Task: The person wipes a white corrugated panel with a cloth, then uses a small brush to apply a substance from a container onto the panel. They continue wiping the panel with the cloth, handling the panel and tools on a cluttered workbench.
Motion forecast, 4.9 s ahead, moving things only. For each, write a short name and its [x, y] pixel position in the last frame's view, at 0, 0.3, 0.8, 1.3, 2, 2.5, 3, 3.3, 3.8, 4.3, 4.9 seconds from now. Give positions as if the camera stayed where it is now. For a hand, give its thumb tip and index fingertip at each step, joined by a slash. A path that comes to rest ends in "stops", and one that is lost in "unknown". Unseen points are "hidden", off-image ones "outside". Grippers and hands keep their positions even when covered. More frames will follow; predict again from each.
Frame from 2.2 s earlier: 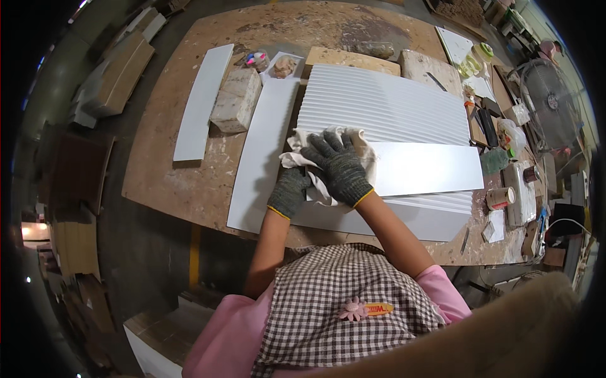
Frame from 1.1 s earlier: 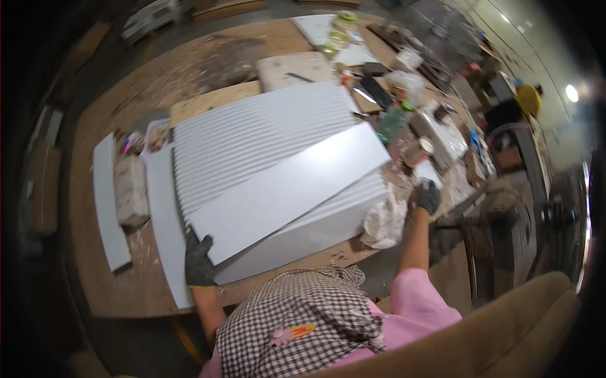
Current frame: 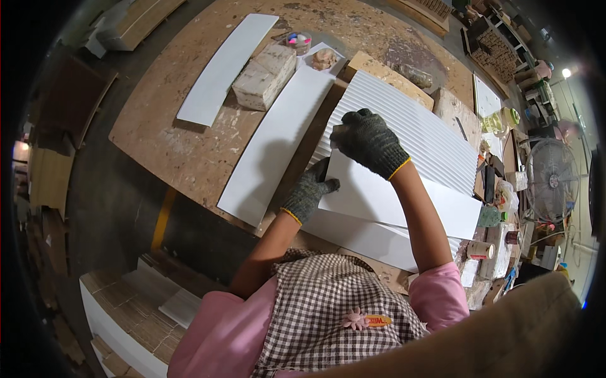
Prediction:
long white panel: [409, 197] [409, 197] [409, 197] [399, 200] [397, 192] [395, 190] [396, 192] [398, 192] [397, 192] [395, 191] [400, 195]
small sanding pad: [339, 135] [341, 133] [345, 134] [422, 168] [474, 248] [472, 248] [472, 244] [475, 248] [475, 246] [475, 241] [478, 246]
left hand: [339, 184]/[336, 162] [340, 183]/[337, 162] [338, 183]/[334, 161] [321, 177]/[320, 156] [318, 152]/[315, 149] [314, 150]/[309, 147] [317, 150]/[314, 149] stops
right hand: [342, 141]/[345, 137] [343, 143]/[344, 140] [350, 138]/[348, 136] [426, 170]/[421, 160] [465, 255]/[470, 251] [464, 244]/[471, 244] [464, 243]/[470, 242] [464, 247]/[473, 249] stops

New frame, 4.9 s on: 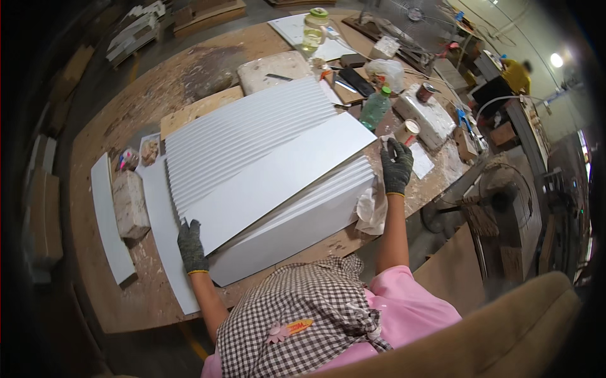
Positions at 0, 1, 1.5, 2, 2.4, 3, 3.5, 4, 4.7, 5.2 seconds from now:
white wiping cloth: [370, 210] [370, 210] [370, 210] [370, 210] [370, 210] [389, 191] [200, 236] [239, 204] [265, 210] [386, 165]
long white panel: [282, 180] [272, 178] [287, 190] [280, 194] [280, 194] [281, 202] [276, 200] [284, 197] [295, 200] [301, 199]
small sanding pad: [387, 142] [398, 106] [399, 131] [379, 122] [390, 142] [389, 158] [387, 173] stops
left hand: [194, 221]/[192, 219] [187, 243]/[174, 241] [196, 232]/[194, 212] [183, 227]/[180, 219] [183, 233]/[178, 224] [191, 247]/[192, 238] [171, 245]/[188, 231] [180, 234]/[201, 219] [209, 239]/[209, 237] [222, 268]/[218, 253]
right hand: [384, 151]/[391, 142] [405, 110]/[397, 104] [400, 132]/[386, 124] [384, 128]/[379, 120] [386, 145]/[388, 139] [407, 171]/[404, 163] [197, 244]/[187, 220] [242, 204]/[236, 178] [284, 209]/[278, 187] [399, 156]/[391, 148]

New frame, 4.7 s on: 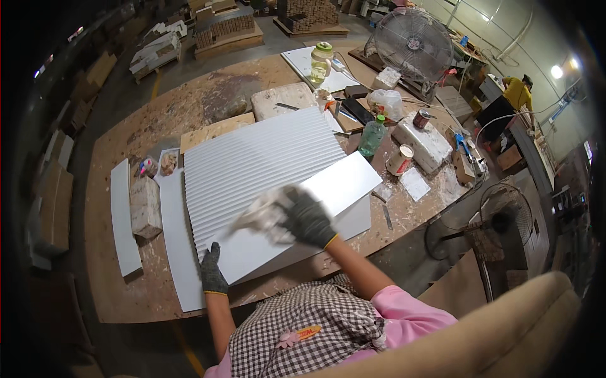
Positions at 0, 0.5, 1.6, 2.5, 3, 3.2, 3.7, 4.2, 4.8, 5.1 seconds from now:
white wiping cloth: [268, 215] [378, 187] [227, 254] [339, 216] [369, 198] [375, 200] [384, 205] [398, 224] [251, 295] [330, 248]
long white panel: [298, 215] [300, 211] [162, 164] [185, 238] [178, 243] stops
long white panel: [312, 246] [312, 246] [312, 246] [312, 246] [287, 248] [285, 246] [307, 271] stops
left hand: [216, 242]/[217, 242] [225, 263]/[223, 251] [166, 256]/[167, 258] [184, 291]/[177, 291] [226, 271]/[207, 267] [219, 276]/[204, 273] [220, 289]/[223, 287] [225, 282]/[232, 283] [231, 285]/[234, 278] [232, 281]/[240, 280]
right hand: [286, 220]/[282, 201] [396, 179]/[390, 173] [221, 273]/[228, 274] [338, 227]/[340, 215] [367, 199]/[368, 199] [373, 204]/[375, 201] [381, 222]/[387, 208] [396, 234]/[401, 226] [274, 311]/[258, 292] [337, 261]/[343, 246]

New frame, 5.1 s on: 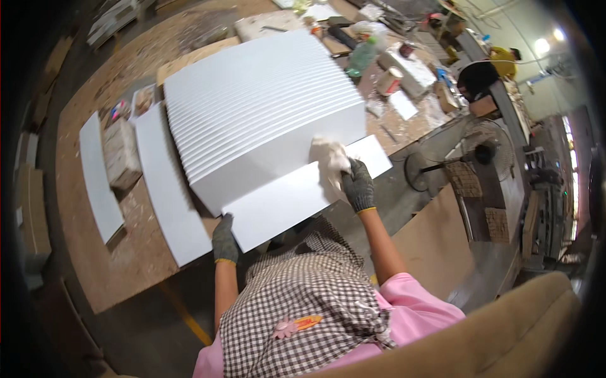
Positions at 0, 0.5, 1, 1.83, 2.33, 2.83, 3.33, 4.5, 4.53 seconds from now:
white wiping cloth: [331, 163] [292, 105] stops
red and white paper cup: [389, 81] [389, 81] [388, 83] [359, 82] stops
thin metal applicator blade: hidden hidden hidden [392, 88] [390, 87] [387, 88] [397, 90] [409, 118] [408, 118]
left hand: [227, 214]/[235, 213] [218, 216]/[224, 220] [207, 226]/[212, 228] unknown
right hand: [342, 174]/[346, 157] [333, 95]/[332, 85] [387, 84]/[396, 69] [391, 88]/[393, 83] [393, 85]/[392, 86] [393, 84]/[392, 86] [406, 92]/[404, 93] [414, 127]/[416, 122] [416, 126]/[418, 121]

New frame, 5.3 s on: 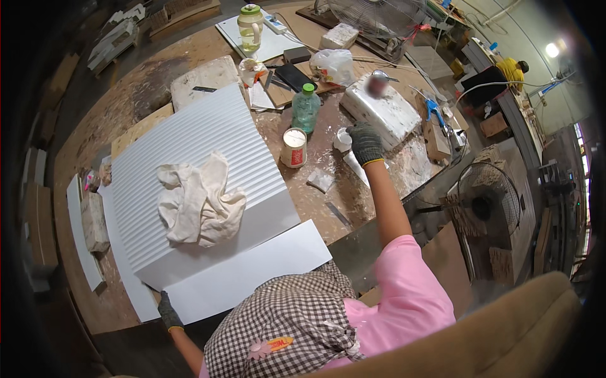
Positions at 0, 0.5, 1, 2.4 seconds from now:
thin metal applicator blade: [347, 137] [353, 137] [354, 137] [375, 177]
right hand: [353, 135]/[351, 132] [358, 138]/[355, 135] [364, 137]/[361, 139] [383, 190]/[384, 183]

